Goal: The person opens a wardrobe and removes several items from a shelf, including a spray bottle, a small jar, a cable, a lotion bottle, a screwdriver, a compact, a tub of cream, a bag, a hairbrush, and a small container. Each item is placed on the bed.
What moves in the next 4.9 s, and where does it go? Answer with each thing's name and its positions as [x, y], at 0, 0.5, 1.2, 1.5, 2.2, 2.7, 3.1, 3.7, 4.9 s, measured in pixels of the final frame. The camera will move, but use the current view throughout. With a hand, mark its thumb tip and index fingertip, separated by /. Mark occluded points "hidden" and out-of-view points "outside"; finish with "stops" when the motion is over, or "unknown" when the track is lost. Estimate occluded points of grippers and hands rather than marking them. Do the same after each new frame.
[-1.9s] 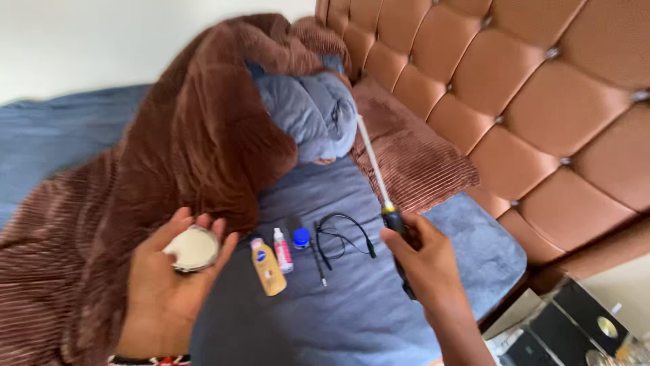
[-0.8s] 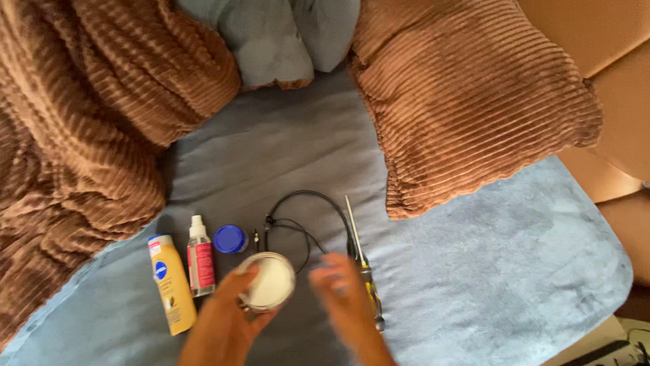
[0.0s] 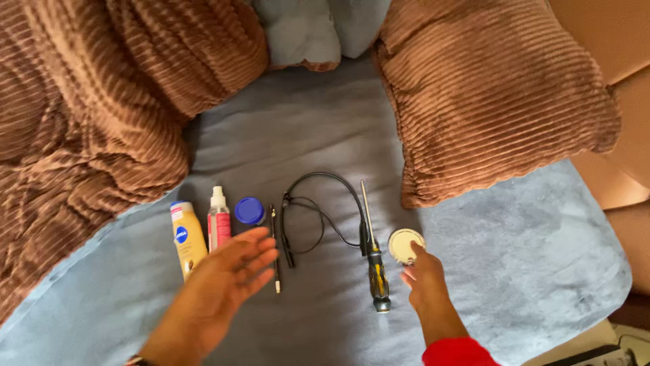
left hand: [248, 236]/[266, 234] outside/[37, 312] unknown
right hand: [413, 240]/[415, 247] [262, 293]/[280, 266] unknown

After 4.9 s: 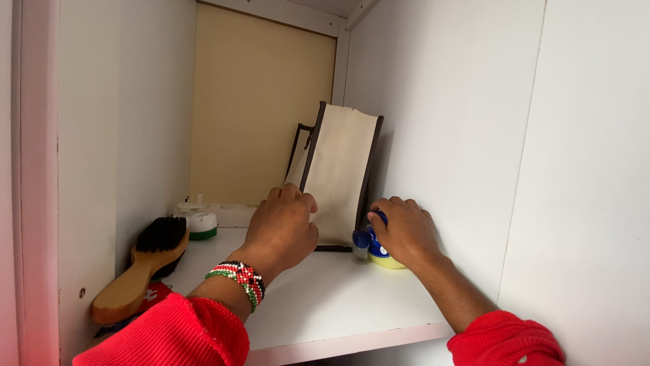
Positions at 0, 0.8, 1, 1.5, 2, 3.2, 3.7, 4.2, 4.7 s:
large Vaseline tub with blue lid: [384, 244] [336, 209] [310, 196] [304, 196] [300, 204] hidden hidden hidden hidden
left hand: [307, 228]/[308, 212] [347, 189]/[326, 163] [325, 173]/[305, 165] [318, 175]/[292, 162] [319, 187]/[291, 169] unknown
right hand: [372, 216]/[376, 216] [355, 162]/[344, 179] [371, 179]/[367, 195] [345, 244]/[363, 229] [359, 245]/[373, 227] unknown

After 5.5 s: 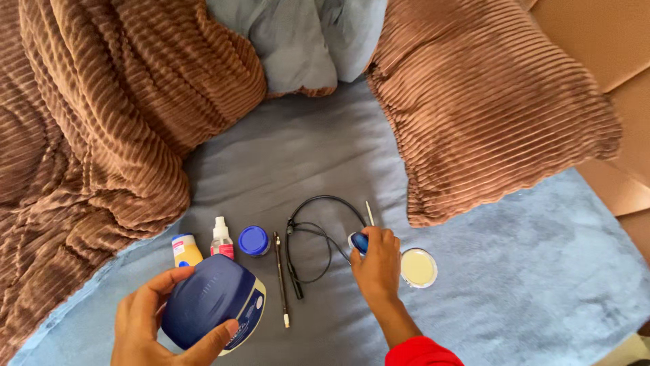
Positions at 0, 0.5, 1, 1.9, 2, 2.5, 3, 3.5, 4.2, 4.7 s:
large Vaseline tub with blue lid: [215, 305] [342, 274] [352, 280] [352, 280] [352, 280] [352, 280] [352, 280] hidden hidden hidden
tiny Vaseline jar with blue lid: [360, 243] [429, 284] outside outside outside outside hidden hidden hidden hidden
left hand: [233, 322]/[183, 270] [350, 305]/[346, 250] outside/[411, 318] outside outside outside unknown
right hand: [354, 251]/[365, 232] [416, 286]/[435, 273] outside outside outside outside unknown

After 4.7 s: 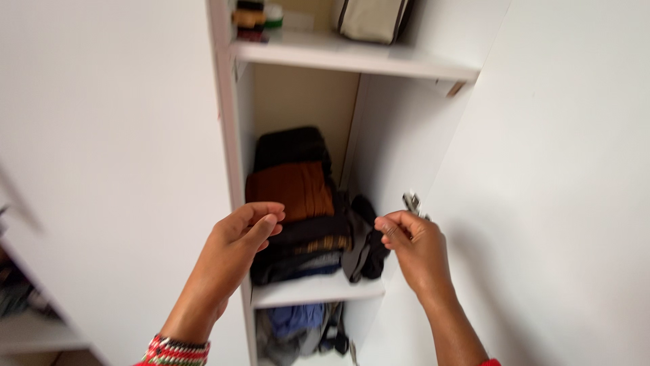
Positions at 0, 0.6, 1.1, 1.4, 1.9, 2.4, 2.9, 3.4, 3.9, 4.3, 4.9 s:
cream handbag with dark brown trim: [372, 18] [372, 18] [372, 18] [372, 18] [372, 18] outside outside [413, 1] outside outside [412, 4]
left hand: [272, 212]/[280, 212] [295, 13]/[300, 23] outside outside outside outside outside outside outside outside [384, 36]/[388, 46]
right hand: [376, 219]/[376, 229] [409, 17]/[413, 29] outside outside outside outside outside outside outside outside outside

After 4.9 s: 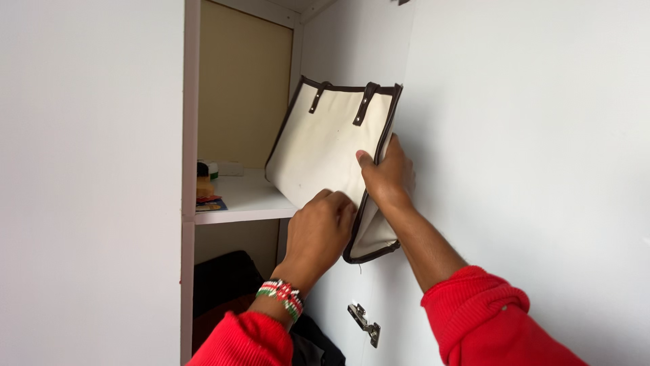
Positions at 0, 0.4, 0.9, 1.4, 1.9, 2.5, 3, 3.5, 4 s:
cream handbag with dark brown trim: [333, 163] [373, 164] outside hidden hidden hidden hidden hidden hidden
left hand: [348, 209]/[348, 212] [325, 200]/[270, 174] [440, 213]/[424, 228] outside unknown
right hand: [361, 159]/[376, 147] [450, 140]/[444, 134] outside unknown

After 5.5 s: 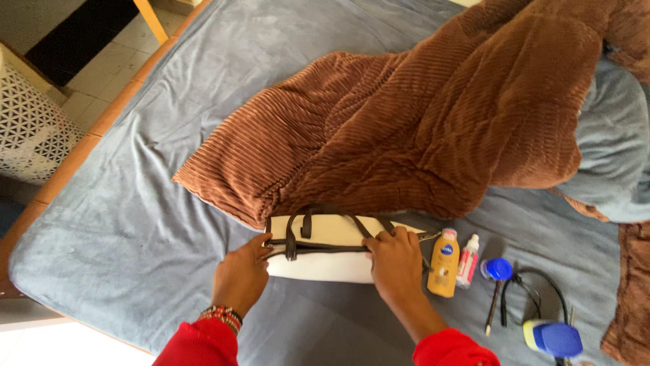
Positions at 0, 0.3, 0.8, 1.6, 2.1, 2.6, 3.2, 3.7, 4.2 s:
cream handbag with dark brown trim: [333, 252] [357, 280] [548, 332] outside outside outside hidden hidden hidden
left hand: [265, 260]/[268, 231] [296, 230]/[297, 208] [517, 262]/[503, 237] outside outside outside unknown
right hand: [366, 253]/[364, 239] [404, 265]/[406, 254] [644, 361]/[641, 347] outside outside outside unknown

